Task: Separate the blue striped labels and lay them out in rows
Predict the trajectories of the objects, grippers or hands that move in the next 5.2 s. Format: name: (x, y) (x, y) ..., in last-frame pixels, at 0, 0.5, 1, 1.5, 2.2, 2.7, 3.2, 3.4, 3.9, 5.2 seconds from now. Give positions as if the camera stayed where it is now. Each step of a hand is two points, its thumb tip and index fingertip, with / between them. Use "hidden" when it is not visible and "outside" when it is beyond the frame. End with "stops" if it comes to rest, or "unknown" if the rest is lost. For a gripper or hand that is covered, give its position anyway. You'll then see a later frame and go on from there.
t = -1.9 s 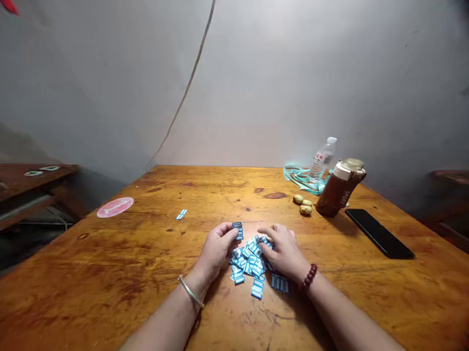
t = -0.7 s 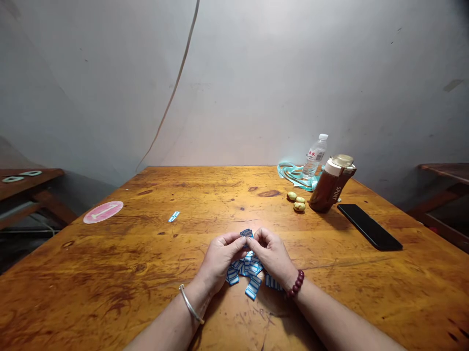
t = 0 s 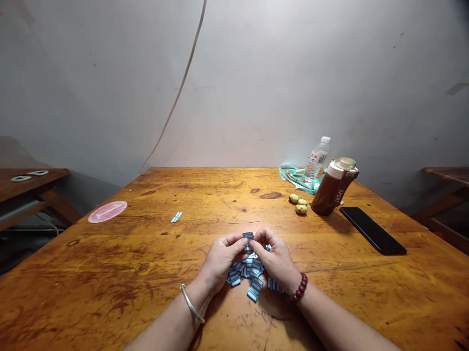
small stack of blue striped labels: (248, 238) (248, 239) (246, 240) (226, 226) (239, 235) (246, 237) (247, 240) (244, 238) (244, 237) (242, 241)
blue striped label: hidden hidden hidden (248, 252) (251, 236) (252, 237) (251, 240) (252, 238) (253, 238) (255, 239)
left hand: (249, 240)/(253, 240) (252, 241)/(254, 244) (251, 242)/(254, 251) (230, 227)/(232, 228) (244, 237)/(246, 243) (251, 241)/(256, 244) (253, 244)/(252, 252) (250, 240)/(253, 247) (250, 240)/(252, 247) (253, 244)/(257, 249)
right hand: (253, 242)/(254, 246) (256, 240)/(254, 244) (256, 240)/(253, 243) (249, 258)/(243, 247) (257, 236)/(260, 242) (255, 238)/(260, 252) (255, 242)/(252, 238) (257, 237)/(256, 243) (258, 235)/(257, 244) (260, 232)/(255, 239)

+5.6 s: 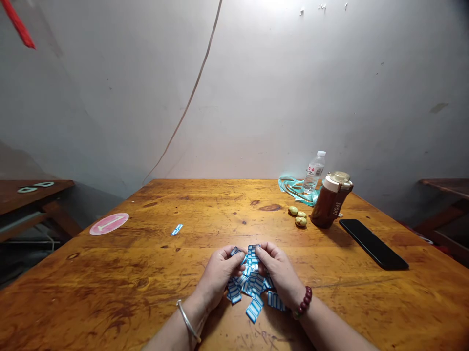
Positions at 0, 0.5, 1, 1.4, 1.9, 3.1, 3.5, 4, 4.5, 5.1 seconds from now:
small stack of blue striped labels: (234, 252) (238, 256) (233, 255) (238, 255) (244, 256) (248, 254) (249, 254) (250, 253) (252, 258) (234, 243)
left hand: (246, 253)/(248, 256) (250, 256)/(254, 257) (248, 253)/(246, 259) (250, 259)/(252, 257) (251, 259)/(249, 268) (251, 256)/(253, 262) (252, 258)/(256, 261) (254, 258)/(258, 257) (253, 264)/(258, 263) (234, 246)/(234, 245)
right hand: (257, 248)/(255, 255) (258, 248)/(253, 254) (255, 250)/(254, 256) (255, 250)/(256, 257) (254, 255)/(252, 263) (256, 253)/(254, 258) (255, 253)/(253, 259) (256, 252)/(254, 255) (253, 264)/(245, 256) (258, 307)/(250, 307)

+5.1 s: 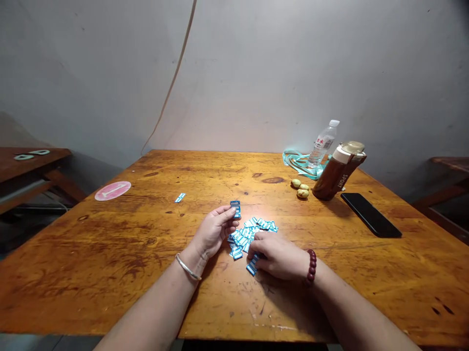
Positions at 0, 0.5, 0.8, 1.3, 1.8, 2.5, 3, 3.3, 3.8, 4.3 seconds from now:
small stack of blue striped labels: (235, 209) (245, 214) (252, 218) (254, 220) (252, 225) (252, 223) (251, 230) stops
blue striped label: (253, 264) (254, 220) (253, 219) hidden hidden hidden hidden hidden hidden hidden
left hand: (236, 211)/(236, 211) (246, 217)/(248, 218) (252, 221)/(257, 220) (254, 224)/(257, 226) (250, 218)/(260, 221) (253, 221)/(259, 229) (250, 232)/(252, 227) (249, 233)/(251, 225) (247, 230)/(250, 224) (247, 231)/(254, 228)
right hand: (257, 262)/(250, 262) (258, 223)/(257, 218) (257, 220)/(261, 223) (255, 223)/(252, 220) (259, 219)/(257, 220) (259, 222)/(254, 224) (255, 229)/(254, 231) (257, 228)/(256, 228) (256, 234)/(254, 226) (258, 239)/(254, 229)

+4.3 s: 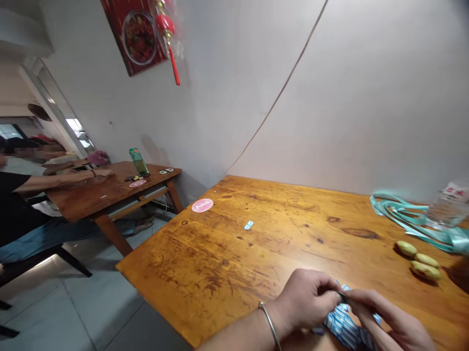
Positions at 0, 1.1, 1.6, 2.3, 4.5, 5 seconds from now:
small stack of blue striped labels: (342, 294) (348, 281) (350, 290) (331, 274) (296, 241) (296, 241)
left hand: (339, 297)/(349, 297) (344, 284)/(337, 286) (347, 280)/(349, 286) (334, 276)/(329, 279) (290, 239)/(291, 230) (291, 240)/(289, 227)
right hand: (355, 317)/(346, 297) (358, 288)/(354, 285) (363, 288)/(358, 293) (337, 277)/(342, 285) unknown

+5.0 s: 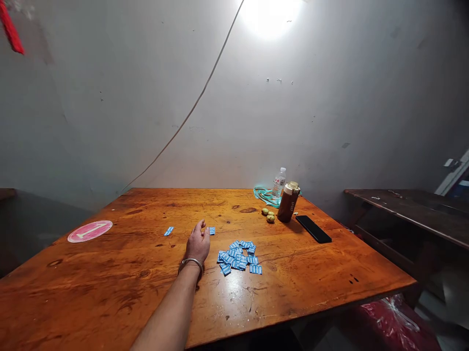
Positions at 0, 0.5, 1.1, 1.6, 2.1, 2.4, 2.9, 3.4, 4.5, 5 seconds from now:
blue striped label: hidden hidden hidden (225, 257) (227, 244) (225, 240) (230, 242) (228, 238) (230, 240) (232, 242)
left hand: (207, 229)/(205, 221) (214, 229)/(213, 223) (226, 239)/(227, 243) (228, 261)/(228, 256) (228, 244)/(225, 245) (230, 242)/(228, 243) (233, 241)/(232, 242) (230, 239)/(230, 238) (229, 239)/(227, 237) (233, 239)/(232, 240)

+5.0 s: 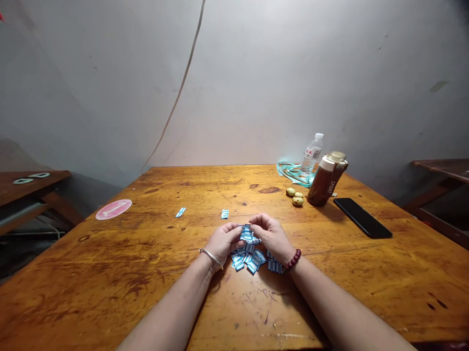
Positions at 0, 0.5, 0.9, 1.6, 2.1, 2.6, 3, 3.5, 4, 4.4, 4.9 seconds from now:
blue striped label: (245, 231) (246, 233) (246, 231) (243, 228) (243, 227) (247, 228) (247, 227) (245, 228) (245, 228) (246, 228) (233, 222)
left hand: (245, 229)/(244, 228) (248, 230)/(249, 229) (246, 229)/(247, 227) (245, 230)/(245, 226) (247, 231)/(243, 225) (249, 230)/(247, 232) (248, 230)/(248, 232) (251, 231)/(249, 235) (247, 229)/(246, 234) (249, 231)/(249, 234) (234, 221)/(232, 223)
right hand: (252, 227)/(251, 225) (252, 227)/(246, 226) (253, 226)/(248, 226) (260, 225)/(256, 224) (249, 226)/(250, 231) (249, 226)/(250, 230) (251, 224)/(252, 231) (249, 226)/(251, 233) (249, 226)/(251, 233) (250, 227)/(251, 233) (249, 240)/(248, 238)

